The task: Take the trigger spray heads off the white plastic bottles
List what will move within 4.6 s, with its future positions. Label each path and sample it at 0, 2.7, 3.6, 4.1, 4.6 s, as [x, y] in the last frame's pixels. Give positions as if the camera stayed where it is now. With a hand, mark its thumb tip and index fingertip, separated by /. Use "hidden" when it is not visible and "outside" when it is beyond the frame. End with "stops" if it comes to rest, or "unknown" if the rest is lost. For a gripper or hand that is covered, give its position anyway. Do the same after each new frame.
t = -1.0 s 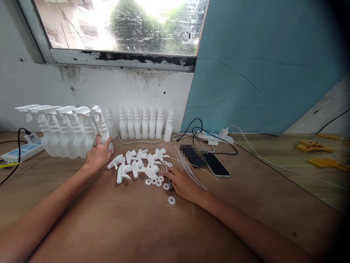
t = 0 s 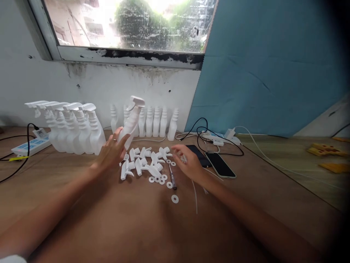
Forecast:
white plastic bottle: [129, 131] [168, 128] [167, 130] stops
white trigger spray head: [137, 102] [342, 68] [157, 166] [148, 177] [145, 187]
thin plastic dip tube: hidden [258, 131] [195, 180] [201, 160] [210, 180]
left hand: [122, 146]/[129, 136] [173, 144]/[163, 138] [162, 164]/[159, 157] [148, 170]/[150, 166] [149, 172]/[155, 177]
right hand: [174, 154]/[171, 149] [338, 88]/[336, 86] [161, 163]/[178, 168] [180, 140]/[178, 148] [173, 164]/[168, 164]

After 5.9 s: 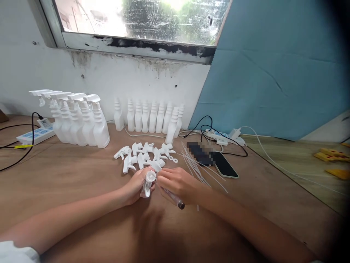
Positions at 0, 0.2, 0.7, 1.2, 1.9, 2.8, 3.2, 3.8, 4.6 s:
clear-handled screwdriver: [171, 196] [174, 184] [177, 183] [177, 191] [178, 186] [178, 185] [179, 177] [173, 166] [175, 165]
right hand: [164, 185]/[165, 190] [164, 183]/[166, 187] [162, 180]/[167, 185] [163, 187]/[168, 190] [163, 186]/[168, 189] [163, 180]/[167, 186] [164, 177]/[169, 182] [164, 171]/[169, 172] [169, 174]/[173, 174]

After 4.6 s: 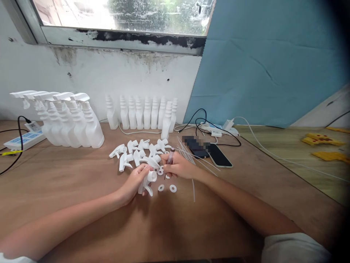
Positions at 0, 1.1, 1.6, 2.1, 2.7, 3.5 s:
clear-handled screwdriver: [170, 160] [173, 169] stops
white plastic bottle: [94, 129] [94, 129] [94, 129] [94, 129] [91, 127] [92, 118]
white trigger spray head: [81, 99] [81, 99] [81, 99] [81, 99] [79, 99] [85, 84]
left hand: [152, 167]/[153, 173] [135, 152]/[133, 146] [101, 125]/[96, 122] [104, 131]/[98, 128] [102, 130]/[96, 123] [105, 115]/[97, 105]
right hand: [164, 168]/[168, 169] [175, 164]/[168, 161] [175, 164]/[167, 161] [176, 165]/[167, 161] [176, 165]/[167, 161] [176, 163]/[166, 158]

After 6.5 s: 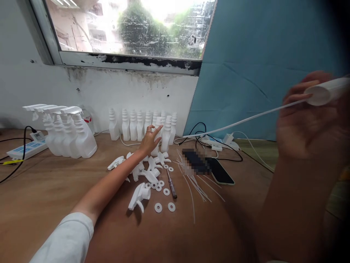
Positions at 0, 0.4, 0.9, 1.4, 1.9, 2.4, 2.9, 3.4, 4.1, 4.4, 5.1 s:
clear-handled screwdriver: [171, 184] [171, 184] [171, 184] [171, 184] [171, 184] [170, 189] [179, 184] [178, 206] [174, 225] [176, 227] [177, 218]
white trigger spray head: [328, 91] [257, 89] [143, 173] [148, 177] [125, 165] [135, 192] [140, 201] [145, 207] [146, 203] [146, 205] [147, 208]
thin plastic dip tube: [243, 121] [229, 160] [182, 181] [184, 186] [199, 176] hidden hidden hidden hidden hidden hidden
left hand: [159, 138]/[161, 126] [158, 135]/[153, 125] [148, 165]/[150, 165] [152, 174]/[155, 171] [127, 156]/[132, 154] [137, 181]/[143, 181] [142, 188]/[150, 189] [146, 194]/[153, 194] [147, 192]/[151, 193] [146, 195]/[151, 191] [148, 200]/[152, 192]
right hand: [336, 89]/[339, 77] [263, 94]/[242, 96] [147, 176]/[151, 174] [148, 183]/[164, 189] [183, 166]/[188, 172] [173, 180]/[164, 182] [172, 181]/[170, 182] [165, 201]/[168, 208] [159, 211]/[166, 215] [163, 213]/[167, 219] [162, 206]/[169, 214]

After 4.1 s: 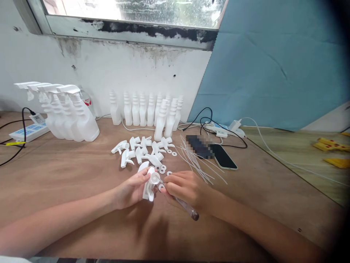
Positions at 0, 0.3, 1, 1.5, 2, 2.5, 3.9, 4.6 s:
clear-handled screwdriver: [182, 203] [184, 205] [186, 196] [187, 199] [194, 192] [191, 184] [192, 168] [181, 167]
white trigger spray head: [151, 183] [152, 185] [153, 188] [153, 187] [152, 187] [152, 189] [158, 155] [143, 150]
left hand: [152, 173]/[156, 174] [152, 176]/[157, 173] [154, 180]/[157, 173] [153, 180]/[157, 174] [152, 180]/[157, 174] [152, 181]/[158, 176] [162, 167]/[165, 153] [153, 151]/[151, 146]
right hand: [165, 191]/[172, 195] [168, 192]/[173, 197] [169, 186]/[175, 194] [171, 187]/[178, 197] [172, 183]/[178, 191] [169, 179]/[174, 187] [173, 164]/[178, 168] [182, 162]/[173, 162]

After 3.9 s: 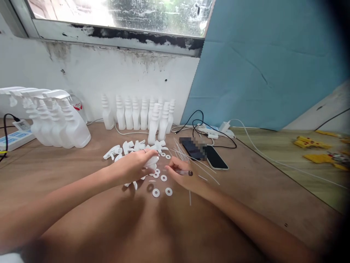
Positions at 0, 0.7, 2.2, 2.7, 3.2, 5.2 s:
clear-handled screwdriver: [182, 172] [173, 171] [171, 168] stops
white trigger spray head: [150, 159] [136, 155] [132, 160] stops
white plastic bottle: [77, 129] [77, 129] [84, 122] [140, 142] [140, 154] [139, 124]
white trigger spray head: [58, 96] [58, 96] [59, 86] [167, 104] [173, 93] outside
left hand: [154, 171]/[157, 157] [146, 156]/[143, 150] [96, 119]/[88, 108] [140, 149]/[153, 138] [142, 155]/[154, 145] [145, 128]/[144, 117]
right hand: [166, 167]/[171, 172] [175, 165]/[166, 165] [175, 158]/[166, 155] [160, 116]/[160, 112] [174, 115]/[163, 106] [316, 78]/outside

